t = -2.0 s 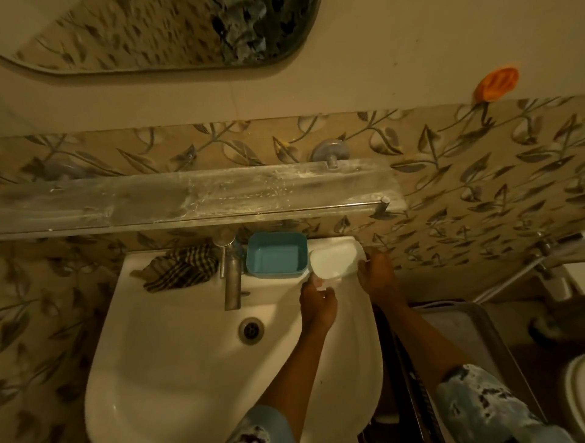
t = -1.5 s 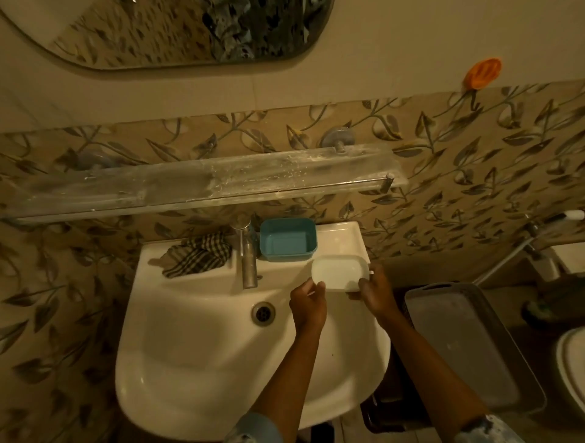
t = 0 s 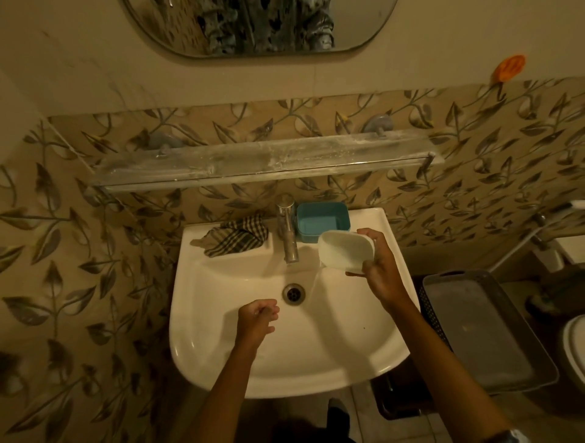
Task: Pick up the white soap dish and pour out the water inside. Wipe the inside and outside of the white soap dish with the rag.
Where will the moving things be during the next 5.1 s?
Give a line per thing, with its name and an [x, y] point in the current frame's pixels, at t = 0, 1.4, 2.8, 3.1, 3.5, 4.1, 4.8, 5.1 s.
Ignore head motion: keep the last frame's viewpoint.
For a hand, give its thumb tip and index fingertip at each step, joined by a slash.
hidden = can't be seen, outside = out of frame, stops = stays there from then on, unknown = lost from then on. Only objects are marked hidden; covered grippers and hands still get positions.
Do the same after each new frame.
white soap dish: [346, 251] [328, 241] [344, 268] [345, 286] [340, 284] [331, 290] [342, 313] [351, 319]
checkered rag: [235, 237] [235, 237] [235, 237] [250, 231] [239, 240] [275, 278] [349, 333] [350, 324]
left hand: [272, 308]/[277, 304] [266, 316]/[271, 311] [251, 271]/[252, 261] [254, 236]/[247, 213] [244, 239]/[232, 239] [286, 272]/[267, 246] [338, 342]/[361, 338] [330, 335]/[351, 329]
right hand: [355, 265]/[357, 232] [344, 256]/[334, 229] [349, 281]/[361, 257] [356, 290]/[358, 281] [365, 280]/[354, 276] [347, 291]/[335, 271] [353, 299]/[326, 304] [360, 299]/[334, 301]

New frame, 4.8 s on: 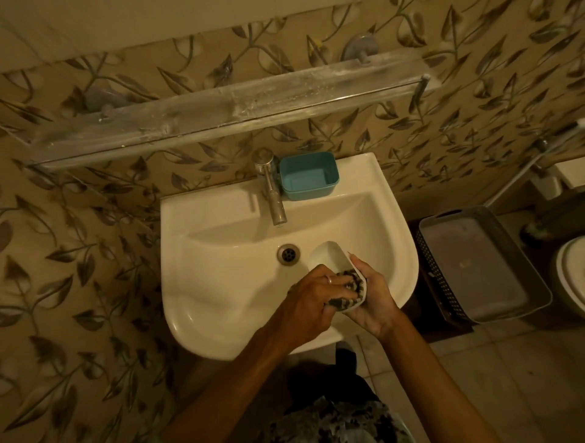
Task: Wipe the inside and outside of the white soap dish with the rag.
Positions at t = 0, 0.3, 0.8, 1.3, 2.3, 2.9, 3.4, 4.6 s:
white soap dish: [336, 270] [346, 275] [342, 274] [340, 259] [335, 247] [339, 280] [341, 270] [352, 280]
checkered rag: [346, 289] [346, 280] [328, 266] [339, 293] [329, 298] [318, 271] [333, 335] [345, 282]
left hand: [333, 300]/[357, 293] [326, 293]/[346, 286] [303, 282]/[326, 266] [338, 299]/[354, 287] [334, 282]/[344, 259] [292, 279]/[318, 272] [341, 314]/[361, 292] [333, 298]/[348, 271]
right hand: [346, 254]/[319, 263] [354, 254]/[326, 259] [348, 254]/[334, 244] [347, 245]/[335, 231] [344, 242]/[335, 223] [341, 262]/[325, 249] [350, 261]/[339, 242] [361, 260]/[345, 245]

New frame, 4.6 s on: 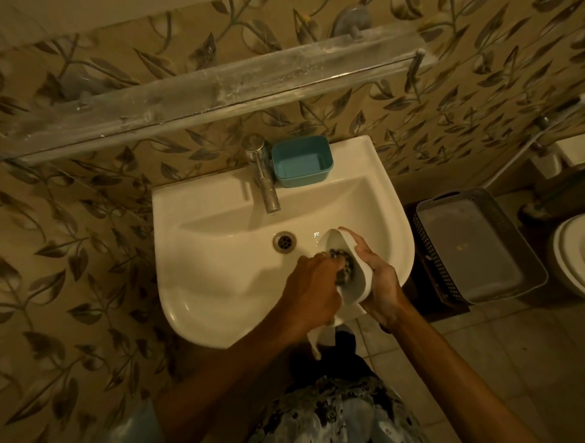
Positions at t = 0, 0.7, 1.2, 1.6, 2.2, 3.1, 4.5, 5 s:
white soap dish: [346, 267] [358, 265] [372, 231] [364, 234] [359, 246] [347, 254] [341, 256] [346, 245]
checkered rag: [340, 269] [343, 248] [331, 278] [321, 250] [337, 204] [324, 205] [312, 270] [319, 271]
left hand: [328, 285]/[343, 258] [321, 270]/[336, 235] [330, 268]/[351, 240] [321, 257]/[303, 210] [346, 239]/[353, 202] [323, 236]/[325, 201] [310, 268]/[299, 236] [318, 272]/[305, 235]
right hand: [355, 247]/[339, 232] [366, 244]/[347, 231] [388, 221]/[362, 212] [367, 213]/[356, 208] [352, 220]/[344, 211] [347, 229]/[348, 219] [348, 246]/[358, 227] [354, 232]/[372, 215]

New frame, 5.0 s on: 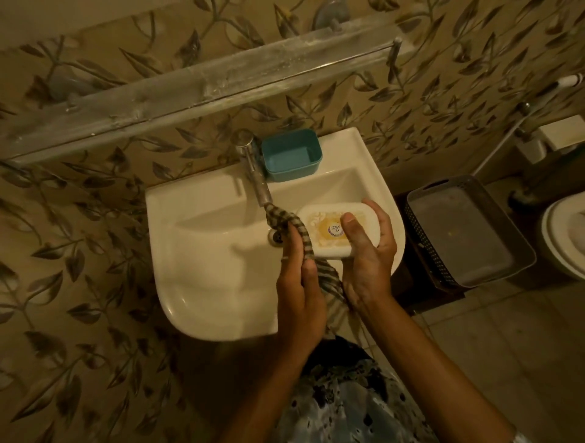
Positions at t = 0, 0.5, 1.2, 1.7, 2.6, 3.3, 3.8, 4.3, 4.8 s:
white soap dish: [336, 230] [335, 220] [319, 243] [314, 241] [324, 244] [319, 254] [325, 243] [311, 240] [318, 228]
checkered rag: [311, 256] [319, 267] [286, 281] [312, 309] [306, 269] [288, 219] [298, 254] [282, 260] [308, 270]
left hand: [309, 256]/[295, 222] [312, 253]/[293, 221] [281, 237]/[284, 218] [289, 262]/[289, 241] [304, 271]/[300, 233] [290, 242]/[289, 207] [312, 258]/[295, 223] [289, 207]/[297, 201] [290, 234]/[277, 215]
right hand: [343, 217]/[359, 200] [340, 207]/[356, 188] [318, 226]/[325, 195] [301, 238]/[332, 206] [316, 236]/[331, 202] [306, 247]/[321, 211] [316, 234]/[335, 204] [301, 233]/[324, 183] [320, 213]/[333, 200]

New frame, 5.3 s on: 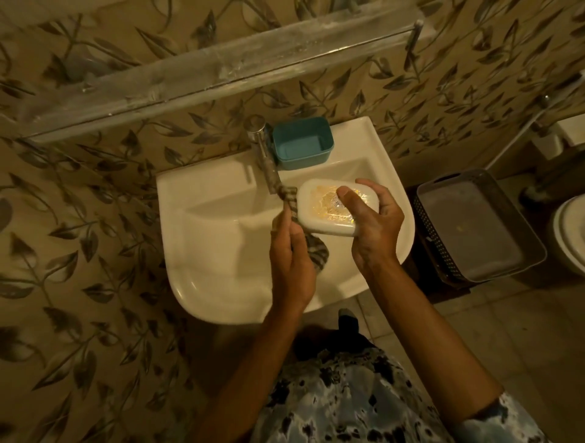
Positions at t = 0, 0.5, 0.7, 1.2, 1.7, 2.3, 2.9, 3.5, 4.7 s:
white soap dish: [337, 206] [340, 209] [335, 225] [343, 214] [332, 205] [328, 218] [349, 238] [330, 204] [310, 199]
checkered rag: [309, 241] [298, 185] [313, 256] [321, 253] [293, 230] [280, 209] [337, 189] [364, 225] [349, 211]
left hand: [293, 225]/[287, 201] [302, 218]/[301, 183] [292, 218]/[298, 188] [301, 229]/[296, 192] [290, 173]/[311, 150] [292, 180]/[290, 149] [331, 227]/[341, 182] [371, 262]/[369, 217] [356, 215]/[358, 188]
right hand: [338, 193]/[353, 181] [339, 193]/[354, 180] [335, 212]/[347, 200] [347, 200]/[363, 191] [373, 200]/[335, 186] [354, 222]/[320, 192] [355, 201]/[322, 194] [368, 209]/[338, 210] [355, 212]/[331, 205]

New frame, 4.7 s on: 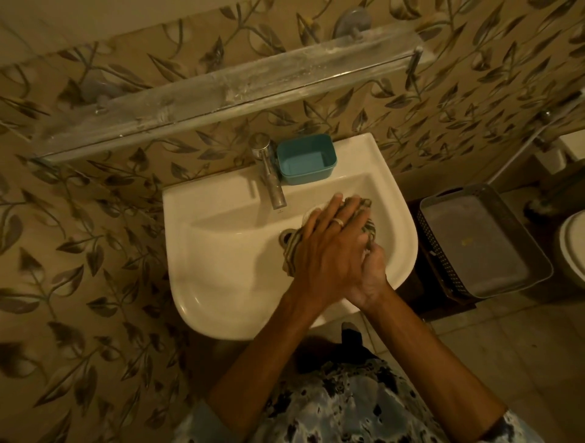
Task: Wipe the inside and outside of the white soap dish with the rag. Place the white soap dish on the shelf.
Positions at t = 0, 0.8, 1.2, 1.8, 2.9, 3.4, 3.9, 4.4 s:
white soap dish: [313, 216] [318, 202] [328, 232] [322, 230] [344, 241] [349, 242] [343, 218] [353, 214]
checkered rag: [352, 228] [348, 212] [300, 229] [304, 270] [321, 189] [338, 199] [334, 288] [226, 195]
left hand: [359, 233]/[361, 206] [354, 240]/[355, 198] [282, 200]/[299, 196] [307, 208]/[318, 199] [335, 212]/[340, 185] [329, 261]/[349, 214] [342, 246]/[354, 254] [215, 185]/[207, 176]
right hand: [357, 230]/[334, 223] [352, 220]/[339, 218] [344, 215]/[315, 207] [298, 241]/[341, 190] [353, 196]/[316, 196] [363, 210]/[333, 209] [352, 200]/[341, 185] [363, 197]/[362, 182]

